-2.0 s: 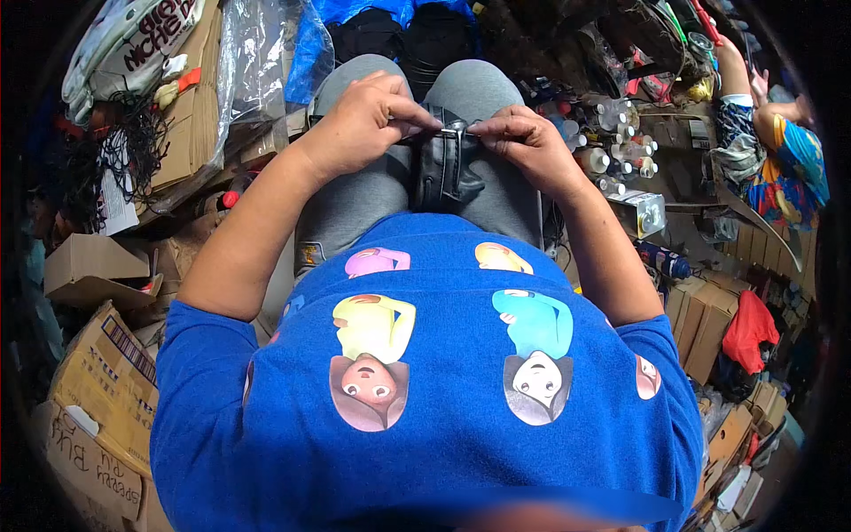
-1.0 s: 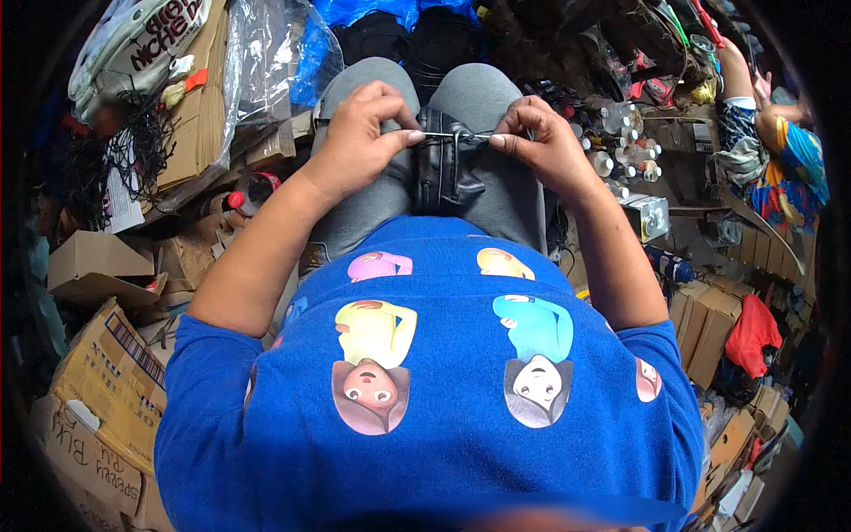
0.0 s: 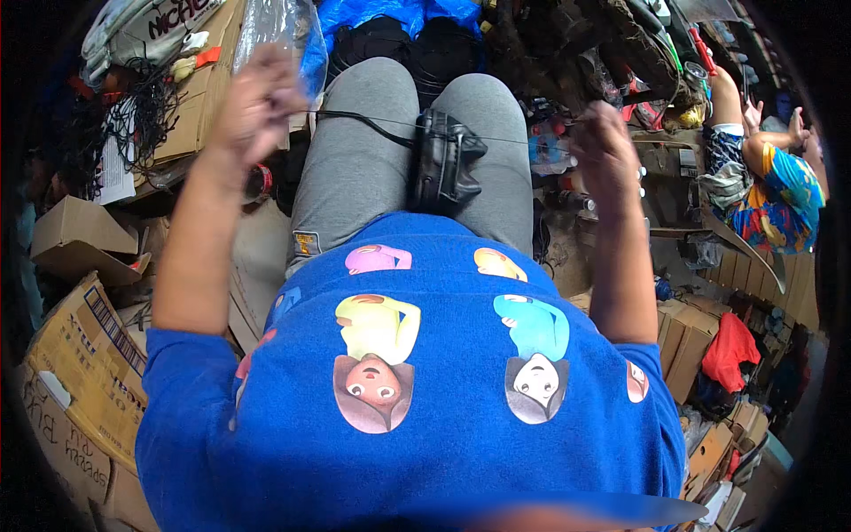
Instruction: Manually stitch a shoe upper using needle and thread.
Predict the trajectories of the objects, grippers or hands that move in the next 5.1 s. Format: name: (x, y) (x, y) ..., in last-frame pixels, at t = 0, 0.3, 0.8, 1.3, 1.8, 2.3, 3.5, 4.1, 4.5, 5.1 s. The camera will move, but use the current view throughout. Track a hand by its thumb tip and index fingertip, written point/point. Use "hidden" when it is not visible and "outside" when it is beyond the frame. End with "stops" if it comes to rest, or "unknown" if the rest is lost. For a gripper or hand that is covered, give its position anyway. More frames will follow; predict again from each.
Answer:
black leather shoe upper: (445, 160) (445, 160) (446, 178) (452, 168) (452, 168) (452, 169) (465, 150) (438, 130) (420, 118) (426, 138)
black thread: (479, 137) (479, 137) (474, 157) (491, 148) (476, 141) (476, 141) hidden hidden hidden (368, 150)
left hand: (272, 54)/(282, 54) (376, 93)/(389, 78) (446, 158)/(461, 133) (443, 143)/(459, 126) (448, 141)/(460, 124) (450, 141)/(466, 123) (477, 200)/(469, 194) (443, 162)/(444, 160) (436, 175)/(435, 178) (452, 190)/(451, 185)
right hand: (603, 110)/(589, 104) (515, 140)/(502, 112) (479, 172)/(489, 149) (522, 139)/(516, 128) (504, 154)/(497, 142) (502, 151)/(491, 139) (491, 170)/(494, 134) (442, 142)/(451, 109) (431, 150)/(448, 112) (435, 148)/(452, 117)

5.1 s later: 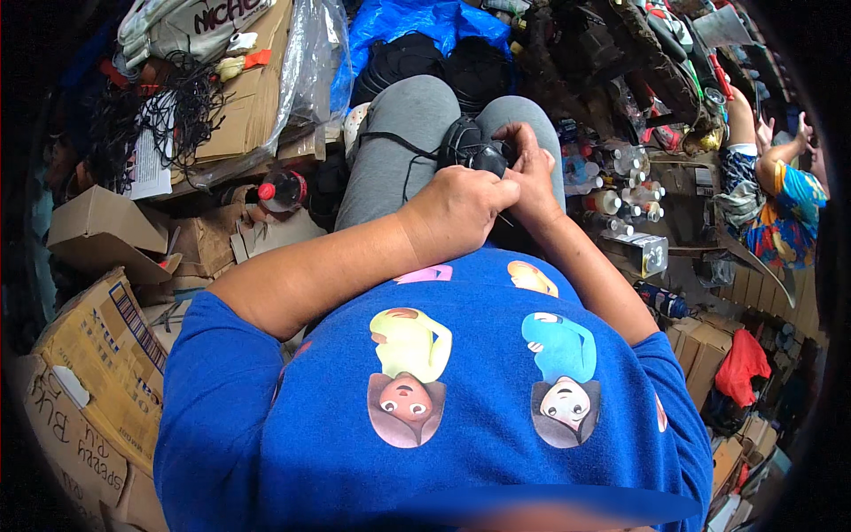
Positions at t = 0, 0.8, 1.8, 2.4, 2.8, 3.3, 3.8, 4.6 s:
black leather shoe upper: (475, 157) (472, 159) (502, 181) stops
black thread: (415, 162) (415, 162) (517, 152) (515, 153) (521, 154) stops
left hand: (500, 208)/(500, 203) (505, 218)/(507, 211) (482, 151)/(500, 132) (484, 154)/(502, 135) (487, 156)/(509, 136) (485, 159)/(505, 138) (489, 161)/(485, 160) (500, 166)/(510, 164)
right hand: (478, 167)/(494, 138) (478, 163)/(500, 132) (547, 172)/(538, 157) (541, 165)/(532, 154) (547, 160)/(541, 152) (538, 169)/(530, 159) (554, 165)/(545, 154) (538, 174)/(534, 168)

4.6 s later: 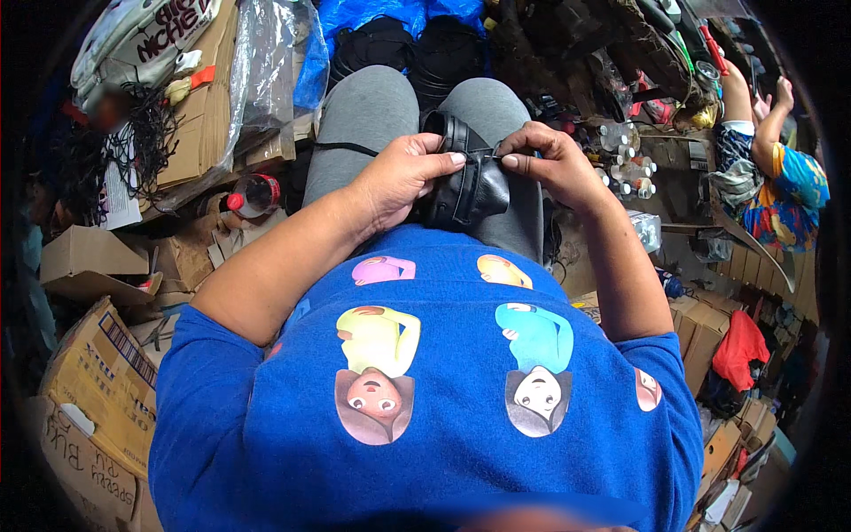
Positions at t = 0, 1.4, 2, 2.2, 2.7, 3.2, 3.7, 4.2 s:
black leather shoe upper: (465, 176) (465, 174) (465, 175) (456, 165) (435, 138) (430, 144) (428, 149) (456, 173)
black thread: (484, 149) (491, 145) (509, 164) hidden hidden hidden (434, 146) (521, 179)
left hand: (460, 159)/(472, 155) (455, 161)/(468, 159) (439, 165)/(423, 144) (508, 219)/(496, 177) (446, 170)/(425, 172) (441, 182)/(421, 187) (448, 192)/(423, 197) (392, 120)/(426, 71)
right hand: (504, 164)/(500, 157) (506, 167)/(499, 156) (556, 162)/(552, 151) (497, 180)/(504, 148) (434, 150)/(439, 121) (430, 165)/(427, 134) (429, 166)/(431, 135) (635, 90)/(628, 75)

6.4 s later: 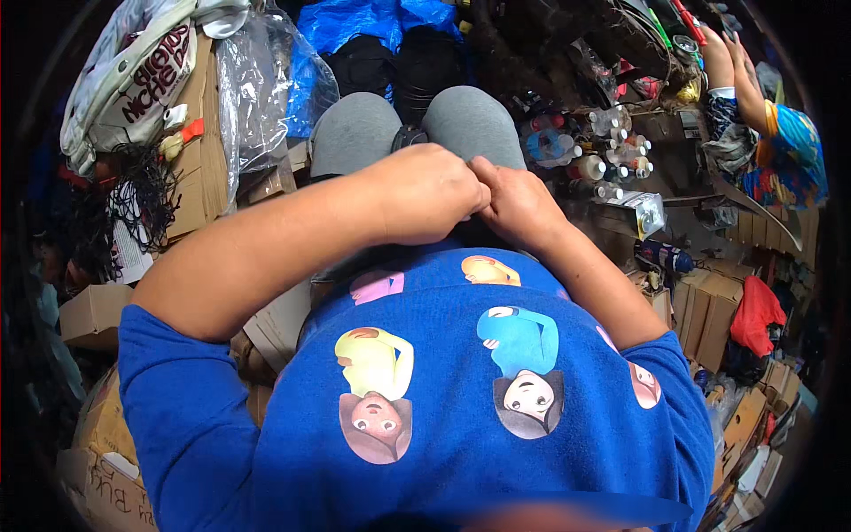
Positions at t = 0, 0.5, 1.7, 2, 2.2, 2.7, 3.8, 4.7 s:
black leather shoe upper: (419, 146) (432, 173) (444, 177) (444, 177) (444, 177) (444, 177) (456, 173) (452, 170)
black thread: hidden (351, 217) (351, 217) (494, 145) (508, 137) (472, 150) (483, 134) (472, 136)
left hand: (458, 209)/(464, 206) (464, 233)/(463, 224) (390, 195)/(396, 167) (376, 201)/(382, 180) (249, 187)/(289, 154) (135, 119)/(161, 88) (441, 161)/(440, 156) (444, 161)/(443, 156)
right hand: (466, 187)/(476, 178) (472, 202)/(481, 191) (656, 22)/(660, 13) outside outside (526, 95)/(524, 89) (498, 160)/(485, 146) (482, 153)/(476, 146)

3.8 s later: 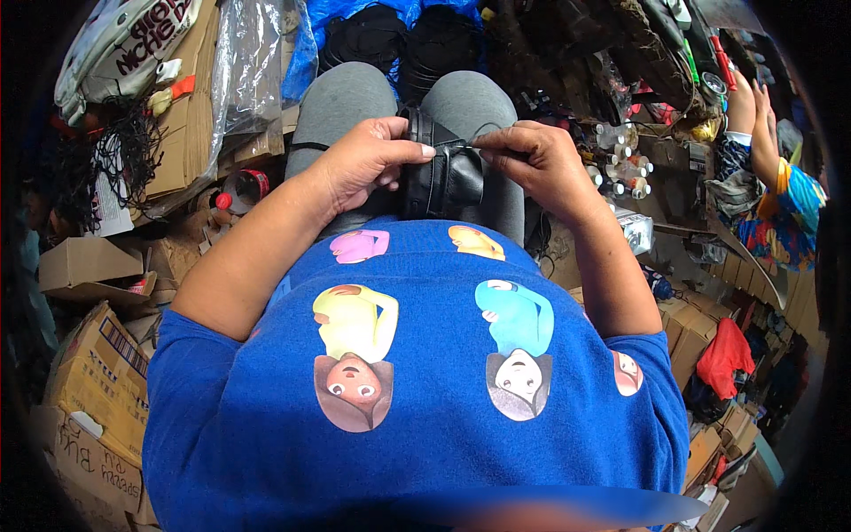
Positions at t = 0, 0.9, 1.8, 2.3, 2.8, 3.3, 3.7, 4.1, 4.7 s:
steel sewing needle: hidden hidden hidden (403, 145) (434, 151) (440, 153) (433, 149) (436, 149) (463, 150)
steel sewing needle: (461, 146) (461, 145) (454, 149) (456, 152) (454, 148) (453, 148) (449, 146) (456, 147) (428, 150)
black thread: (480, 130) (468, 130) (466, 137) (439, 149) (443, 153) (447, 154) (442, 149) (446, 150) (451, 146)
left hand: (430, 152)/(431, 146) (433, 152)/(434, 146) (442, 160)/(452, 151) (379, 148)/(403, 129) (412, 156)/(421, 144) (413, 158)/(432, 154) (396, 152)/(416, 145) (409, 150)/(421, 144) (406, 157)/(400, 151)
right hand: (490, 160)/(480, 143) (476, 149)/(471, 141) (470, 160)/(471, 149) (489, 173)/(465, 157) (480, 156)/(462, 149) (478, 165)/(461, 154) (473, 160)/(456, 149) (472, 163)/(463, 146) (476, 159)/(480, 154)

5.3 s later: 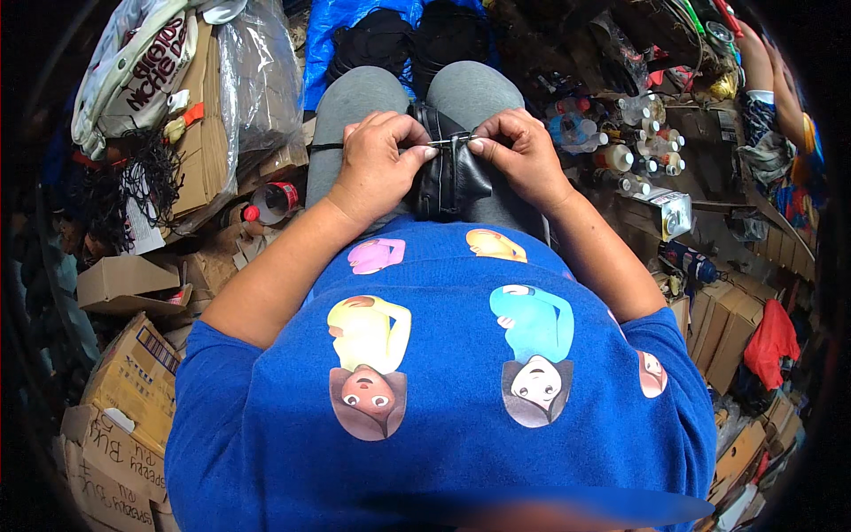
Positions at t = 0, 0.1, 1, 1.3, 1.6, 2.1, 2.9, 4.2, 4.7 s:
black leather shoe upper: (451, 168) (451, 168) (451, 174) (446, 169) (441, 164) (441, 164) (441, 164) (435, 166) (453, 198)
steel sewing needle: (467, 137) (467, 137) (531, 111) (550, 105) (575, 97) (649, 108) (490, 41) (465, 174) hidden
black thread: (457, 136) (458, 136) (458, 131) (459, 136) (476, 123) (451, 140) (462, 62) (455, 147) (527, 177)
left hand: (429, 154)/(418, 149) (430, 153)/(419, 148) (423, 143)/(423, 139) (400, 150)/(414, 145) (271, 120)/(276, 118) (201, 120)/(208, 135) (456, 79)/(452, 41) (413, 146)/(420, 140) (471, 163)/(471, 157)
right hand: (471, 144)/(482, 142) (469, 145)/(480, 143) (486, 142)/(484, 138) (508, 141)/(495, 135) (602, 95)/(597, 98) (658, 104)/(652, 118) (504, 54)/(499, 16) (474, 178)/(474, 167) (523, 147)/(518, 117)

